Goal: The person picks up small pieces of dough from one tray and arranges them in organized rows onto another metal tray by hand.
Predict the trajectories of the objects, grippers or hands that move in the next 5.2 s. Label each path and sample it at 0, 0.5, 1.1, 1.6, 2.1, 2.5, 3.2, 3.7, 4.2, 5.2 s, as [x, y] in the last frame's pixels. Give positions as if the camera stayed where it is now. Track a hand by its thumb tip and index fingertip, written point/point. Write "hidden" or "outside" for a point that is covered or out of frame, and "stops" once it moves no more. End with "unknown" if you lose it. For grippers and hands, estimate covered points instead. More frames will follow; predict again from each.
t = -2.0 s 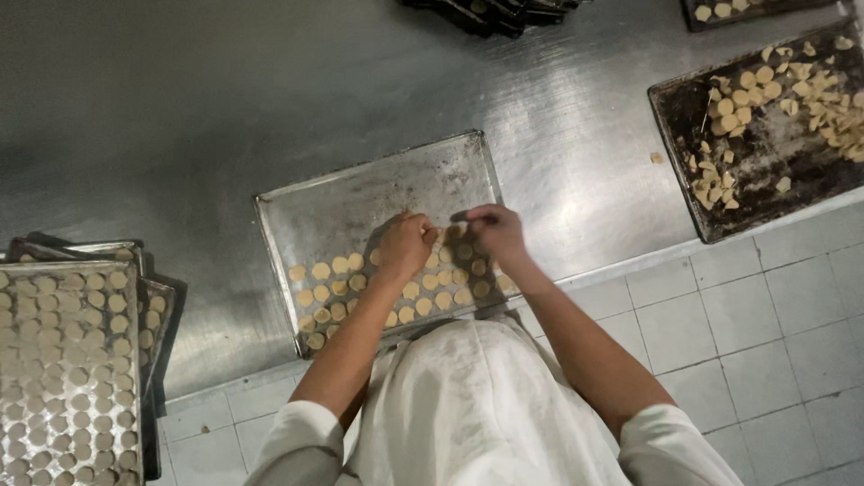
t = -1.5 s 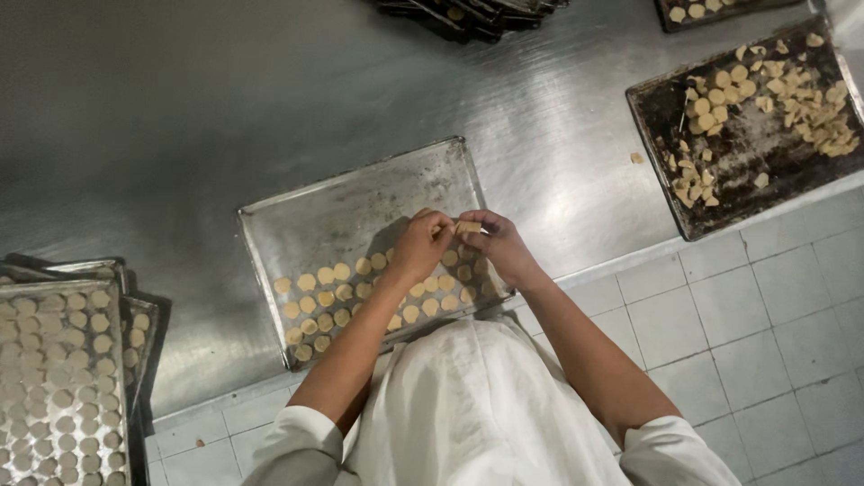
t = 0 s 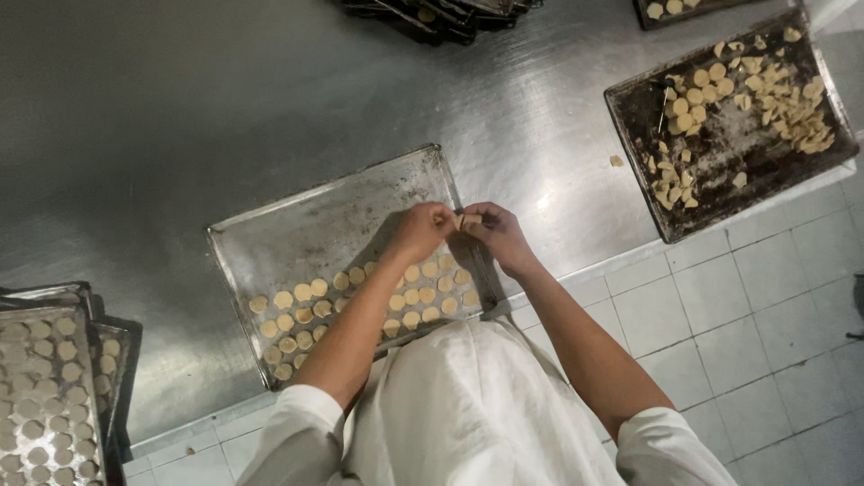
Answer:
small stack of dough discs: [470, 220] [462, 215] [455, 214] [458, 217] [456, 220] [446, 220] [436, 221] [429, 223] [430, 228] [419, 232]
left hand: [454, 220]/[451, 222] [437, 218]/[431, 218] [426, 218]/[422, 219] [425, 214]/[421, 205] [430, 216]/[427, 216] [436, 220]/[434, 220] [403, 228]/[403, 229] [423, 226]/[421, 230] [414, 222]/[411, 222] [412, 235]/[409, 235]
right hand: [469, 225]/[465, 214] [461, 220]/[457, 209] [456, 221]/[453, 207] [457, 225]/[456, 208] [456, 224]/[452, 214] [445, 224]/[438, 214] [440, 224]/[443, 213] [438, 223]/[436, 227] [435, 232]/[429, 226] [426, 235]/[426, 235]

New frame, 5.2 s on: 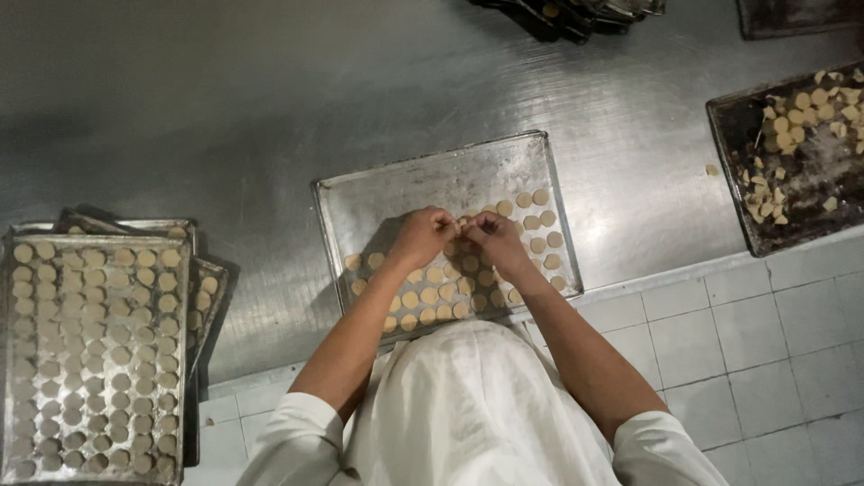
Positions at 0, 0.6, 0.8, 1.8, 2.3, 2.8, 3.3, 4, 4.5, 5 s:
small stack of dough discs: [463, 224] [454, 226] [445, 229] [421, 240] hidden hidden hidden hidden hidden hidden
small stack of dough discs: hidden hidden hidden hidden hidden hidden [755, 120] [746, 119] [763, 131] [527, 184]
left hand: [457, 226]/[453, 227] [440, 231]/[432, 234] [434, 231]/[434, 230] [381, 236]/[374, 237] [436, 231]/[436, 223] [520, 242]/[517, 235] [531, 245]/[527, 237] [537, 251]/[532, 244] [495, 252]/[490, 245] [469, 202]/[457, 197]
right hand: [469, 228]/[469, 229] [465, 225]/[463, 226] [453, 230]/[452, 229] [421, 237]/[413, 242] [512, 219]/[502, 226] [748, 164]/[745, 158] [747, 142]/[766, 131] [749, 125]/[759, 111] [748, 131]/[759, 121] [518, 194]/[506, 184]

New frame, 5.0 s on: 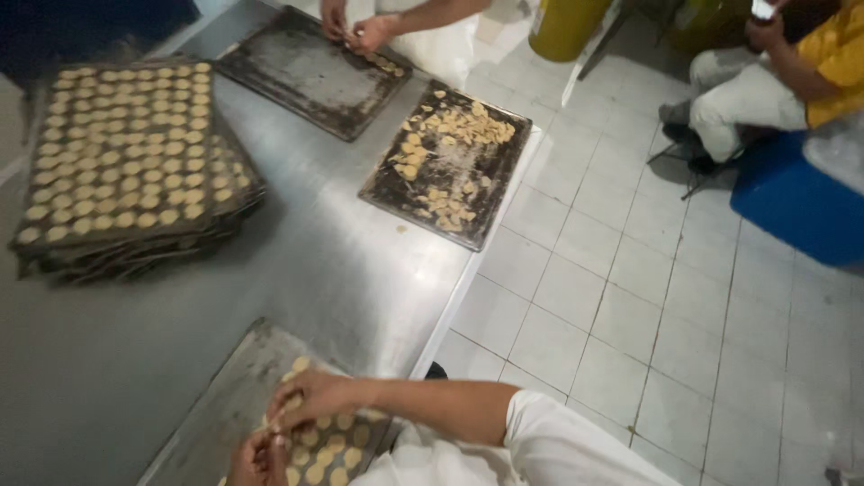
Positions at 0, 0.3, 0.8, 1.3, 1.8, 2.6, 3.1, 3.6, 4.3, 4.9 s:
small stack of dough discs: [286, 405] [275, 443] outside outside outside outside outside outside outside [243, 481]
left hand: [288, 437]/[281, 438] [257, 481]/[258, 475] outside outside outside outside outside outside outside outside
right hand: [280, 425]/[273, 421] [260, 474]/[259, 467] outside outside outside outside outside outside outside [245, 480]/[245, 483]

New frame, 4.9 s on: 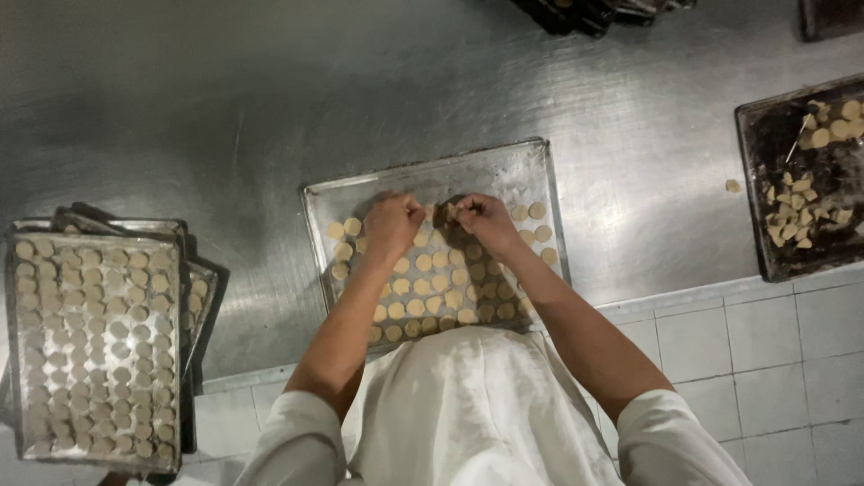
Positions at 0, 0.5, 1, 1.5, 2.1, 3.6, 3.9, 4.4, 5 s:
small stack of dough discs: [454, 211] [485, 195] [494, 204] [497, 196] [509, 192] [498, 184] [478, 187] [465, 185] hidden
left hand: [430, 210]/[424, 211] [445, 202]/[435, 203] [476, 203]/[472, 200] [478, 200]/[471, 199] [492, 191]/[486, 190] [461, 183]/[459, 186] [463, 189]/[463, 188] [435, 187]/[429, 187] [422, 203]/[421, 201]
right hand: [456, 212]/[454, 214] [487, 204]/[480, 187] [495, 204]/[488, 194] [494, 205]/[492, 190] [512, 197]/[509, 184] [502, 182]/[502, 186] [482, 188]/[483, 193] [465, 187]/[461, 191] [544, 239]/[539, 235]

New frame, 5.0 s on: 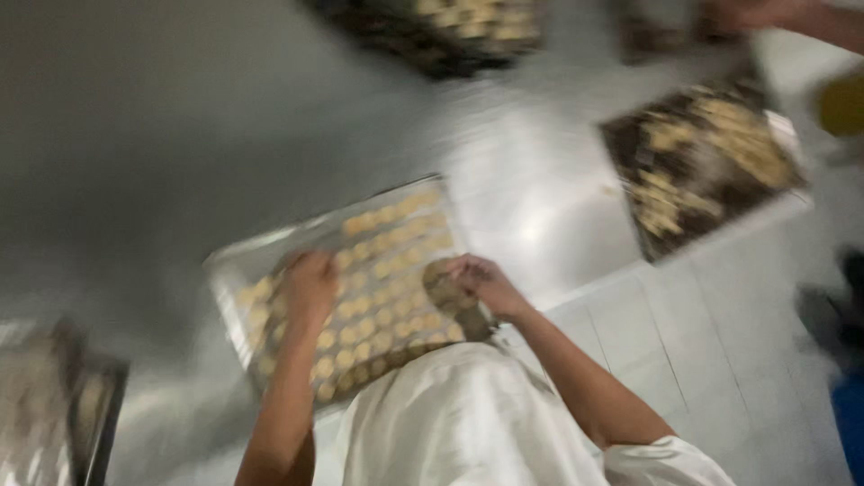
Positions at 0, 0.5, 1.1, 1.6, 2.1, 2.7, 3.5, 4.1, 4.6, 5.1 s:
small stack of dough discs: [667, 132] [667, 132] [667, 132] [717, 125] [686, 161] [431, 241] [359, 231] [318, 235] [306, 246] [281, 250]
left hand: [333, 265]/[332, 262] [405, 278]/[400, 276] [388, 309]/[384, 302] [423, 293]/[417, 290] [434, 281]/[428, 273] [392, 247]/[387, 244] [348, 235]/[345, 233] [339, 236]/[340, 235] [329, 244]/[326, 250] [324, 243]/[325, 243]
right hand: [455, 276]/[450, 273] [481, 278]/[477, 272] [625, 155]/[643, 133] [632, 144]/[635, 125] [594, 157]/[598, 142] [402, 223]/[400, 233] [390, 235]/[386, 221] [365, 233]/[359, 224] [352, 239]/[346, 230] [343, 237]/[341, 236]

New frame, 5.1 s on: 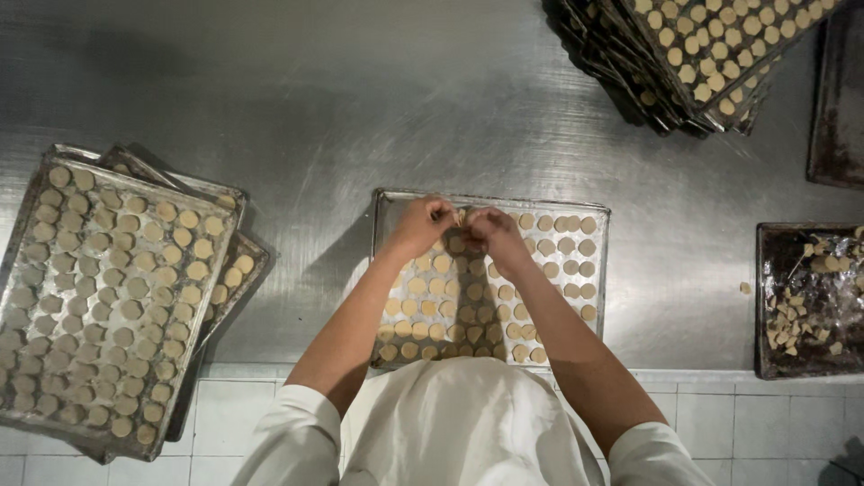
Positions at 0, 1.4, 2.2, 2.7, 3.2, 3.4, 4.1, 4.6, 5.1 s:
silver metal baking tray with rows of dough discs: [487, 282] [487, 282] [481, 269] [317, 275] [201, 284] [202, 279] [169, 332] stops
small stack of dough discs: [462, 217] hidden hidden hidden hidden hidden [393, 298] [537, 332] [583, 361]
left hand: [455, 219]/[454, 219] [370, 261]/[366, 263] [347, 235]/[347, 245] [194, 336]/[209, 338] [160, 390]/[167, 387] [177, 376]/[173, 376] [299, 347]/[283, 324] [478, 343]/[477, 331] [570, 356]/[564, 354]
right hand: [473, 221]/[471, 219] [583, 288]/[583, 276] [574, 344]/[572, 336] [476, 288]/[475, 278] [361, 208]/[356, 201] [364, 207]/[361, 199] [399, 295]/[394, 290] [533, 331]/[531, 317] [572, 359]/[572, 357]

